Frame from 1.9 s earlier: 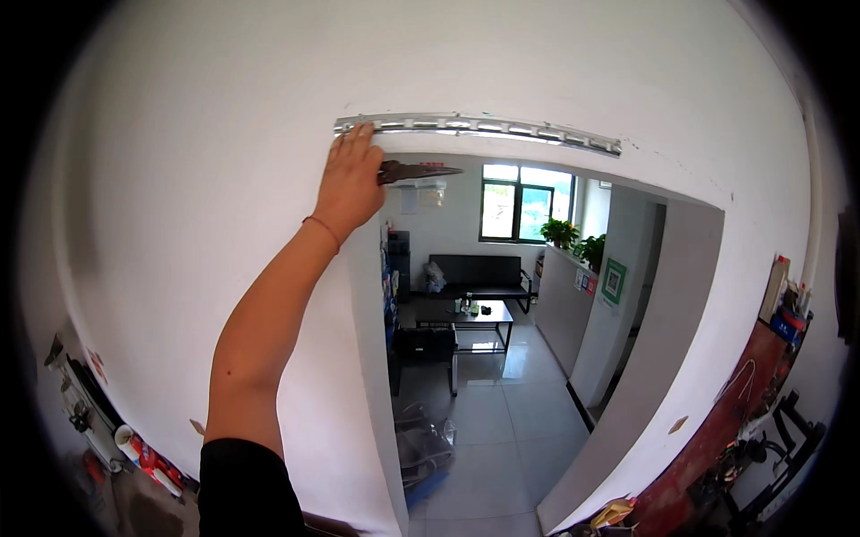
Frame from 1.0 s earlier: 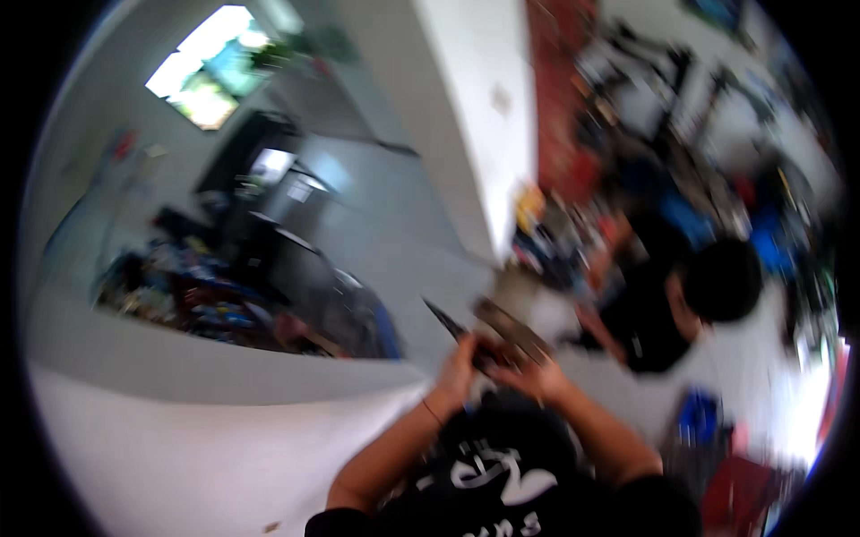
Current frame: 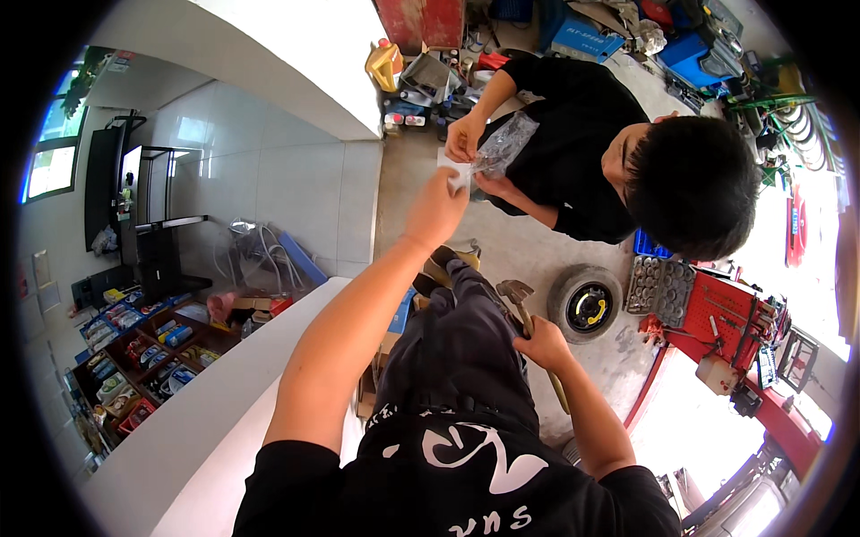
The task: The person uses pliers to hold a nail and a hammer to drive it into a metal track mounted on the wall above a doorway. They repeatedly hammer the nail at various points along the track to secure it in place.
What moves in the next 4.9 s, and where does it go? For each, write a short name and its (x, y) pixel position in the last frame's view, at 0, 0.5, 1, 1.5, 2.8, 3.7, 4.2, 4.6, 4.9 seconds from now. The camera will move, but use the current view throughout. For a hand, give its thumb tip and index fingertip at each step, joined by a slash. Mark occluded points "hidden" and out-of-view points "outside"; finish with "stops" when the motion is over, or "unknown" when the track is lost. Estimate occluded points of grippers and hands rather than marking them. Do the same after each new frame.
dark needle-nose pliers: (512, 317) (516, 309) (434, 307) (263, 295) (167, 413) (180, 363) (183, 354) (185, 348) (299, 358)
claw hammer with wooden handle: (529, 329) (535, 321) (464, 308) (297, 272) (225, 427) (237, 385) (251, 397) (264, 351) (372, 363)
small metal nail: hidden hidden hidden hidden (125, 464) (118, 347) hidden hidden hidden
left hand: (461, 191)/(452, 176) (448, 162)/(445, 153) (375, 163)/(377, 165) (221, 339)/(225, 323) (133, 479)/(122, 456) (239, 418)/(218, 393) (233, 395)/(231, 366) (208, 363)/(230, 340) (296, 407)/(342, 384)
right hand: (517, 340)/(530, 334) (518, 328)/(531, 323) (497, 279)/(508, 263) (318, 326)/(292, 301) (244, 433)/(210, 430) (242, 403)/(214, 379) (272, 413)/(238, 384) (270, 361)/(264, 336) (313, 416)/(294, 366)

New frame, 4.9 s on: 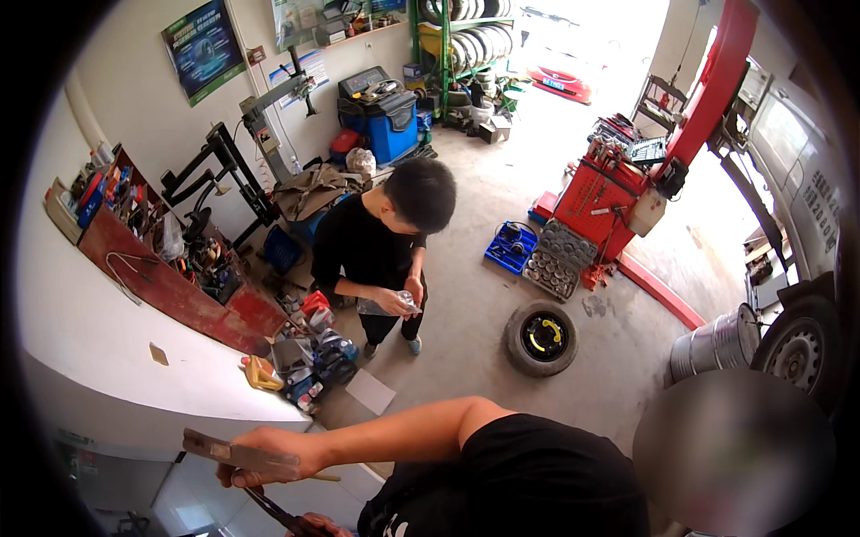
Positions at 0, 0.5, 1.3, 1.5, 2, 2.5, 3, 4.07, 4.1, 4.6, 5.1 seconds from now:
dark needle-nose pliers: (278, 513) (294, 534) outside outside hidden hidden hidden hidden hidden hidden hidden
claw hammer with wooden handle: (253, 459) (256, 483) (245, 520) (243, 533) (232, 471) (258, 468) (285, 459) (285, 459) (286, 460) (290, 454) (292, 454)
left hand: outside/(322, 523) outside/(327, 536) outside outside unknown
right hand: (241, 482)/(236, 477) (248, 508)/(245, 503) outside/(223, 534) outside (238, 494)/(216, 478) (268, 487)/(270, 487) (295, 477)/(304, 472) (298, 475)/(310, 476) stops

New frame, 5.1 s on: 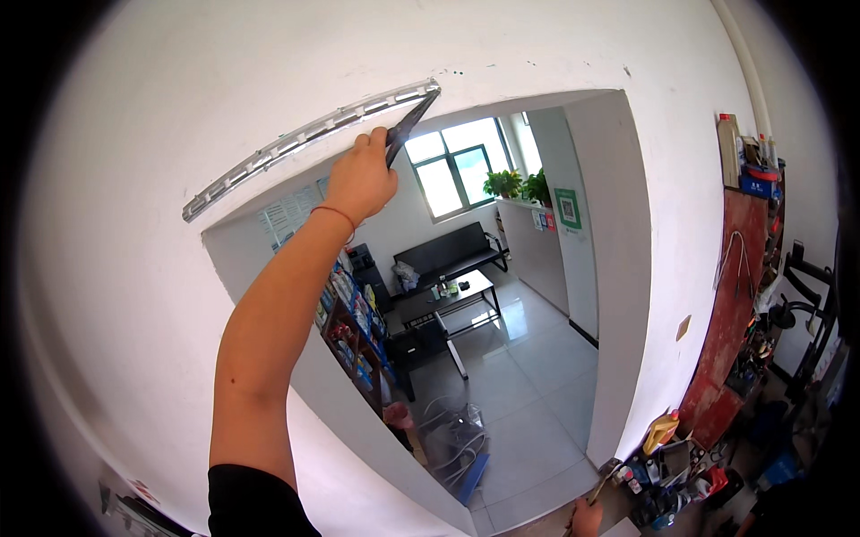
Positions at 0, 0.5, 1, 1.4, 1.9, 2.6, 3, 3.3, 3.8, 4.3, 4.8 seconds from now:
claw hammer with wooden handle: (595, 493) (592, 490) (584, 488) (586, 488) (585, 487) (586, 494) (590, 498) (587, 495) (583, 496) (576, 483) (561, 278)
left hand: (385, 169)/(381, 140) (372, 161)/(374, 129) stops
right hand: (579, 498)/(574, 508) (576, 501)/(571, 510) (567, 497)/(569, 499) (570, 495)/(572, 497) (569, 496)/(572, 497) (569, 501)/(572, 503) (576, 502)/(577, 505) (572, 502)/(574, 504) (569, 502)/(564, 511) (564, 490)/(563, 495) (548, 298)/(538, 301)

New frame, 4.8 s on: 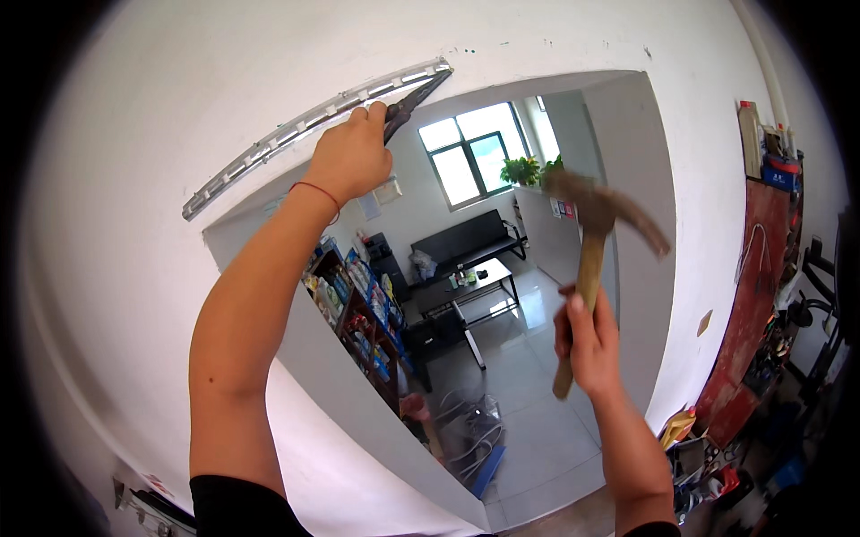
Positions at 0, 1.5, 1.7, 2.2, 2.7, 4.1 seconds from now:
dark needle-nose pliers: (402, 109) (400, 109) (402, 104) (403, 107) (408, 106) (395, 143)
claw hammer with wooden handle: (589, 275) (531, 111) (511, 112) (511, 110) (513, 111) (555, 156)
left hand: (376, 147)/(375, 119) (375, 146)/(374, 117) (376, 145)/(375, 118) (377, 143)/(378, 117) (378, 142)/(380, 120) (360, 173)/(369, 140)
right hand: (575, 298)/(563, 300) (506, 105)/(511, 120) (487, 117)/(498, 131) (501, 113)/(507, 135) (494, 123)/(503, 146) (532, 165)/(536, 192)

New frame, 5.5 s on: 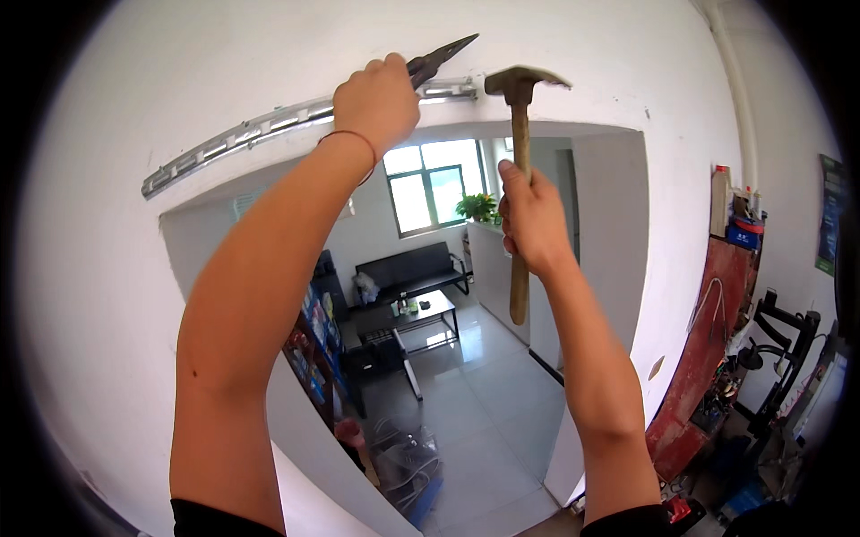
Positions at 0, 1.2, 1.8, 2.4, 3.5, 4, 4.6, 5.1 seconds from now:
dark needle-nose pliers: (423, 66) (415, 67) (413, 69) (422, 69) (380, 113) outside outside outside
claw hammer with wooden handle: (521, 164) (516, 170) (516, 166) (530, 171) (547, 529) outside outside hidden
left hand: (410, 96)/(391, 79) (405, 94)/(387, 81) (404, 100)/(385, 84) (408, 98)/(388, 83) (386, 148)/(362, 140) outside outside outside
right hand: (514, 160)/(509, 190) (510, 175)/(511, 208) (508, 179)/(507, 207) (515, 183)/(523, 207) outside outside unknown

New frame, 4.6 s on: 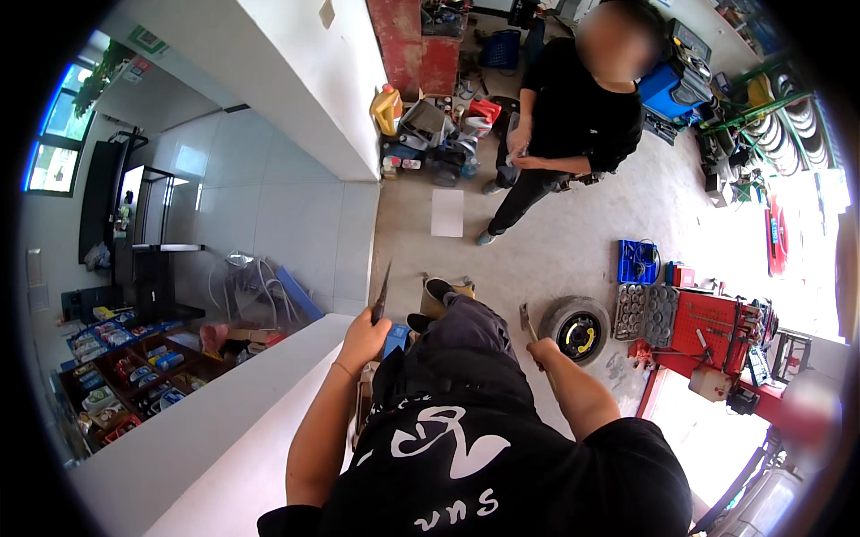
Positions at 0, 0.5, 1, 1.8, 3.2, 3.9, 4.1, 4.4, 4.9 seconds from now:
dark needle-nose pliers: (379, 306) (367, 309) hidden hidden (323, 367) (299, 442) (302, 436) (294, 435) (283, 434)
claw hammer with wooden handle: (533, 337) hidden hidden (549, 160) (420, 242) (328, 291) (339, 303) (323, 304) (309, 297)
small metal nail: hidden hidden hidden hidden (357, 290) (321, 336) (324, 333) (320, 334) (309, 339)
left hand: (384, 321)/(377, 318) (376, 323)/(367, 326) (346, 356)/(348, 363) (369, 379)/(366, 377) (329, 413)/(307, 401) (309, 472)/(293, 471) (318, 461)/(300, 474) (308, 461)/(289, 477) (293, 465)/(278, 464)
right hand: (527, 346)/(534, 356) (504, 249)/(512, 249) (476, 173)/(487, 164) (531, 158)/(533, 152) (372, 285)/(379, 263) (317, 335)/(312, 316) (336, 339)/(322, 322) (326, 341)/(318, 321) (306, 336)/(301, 308)

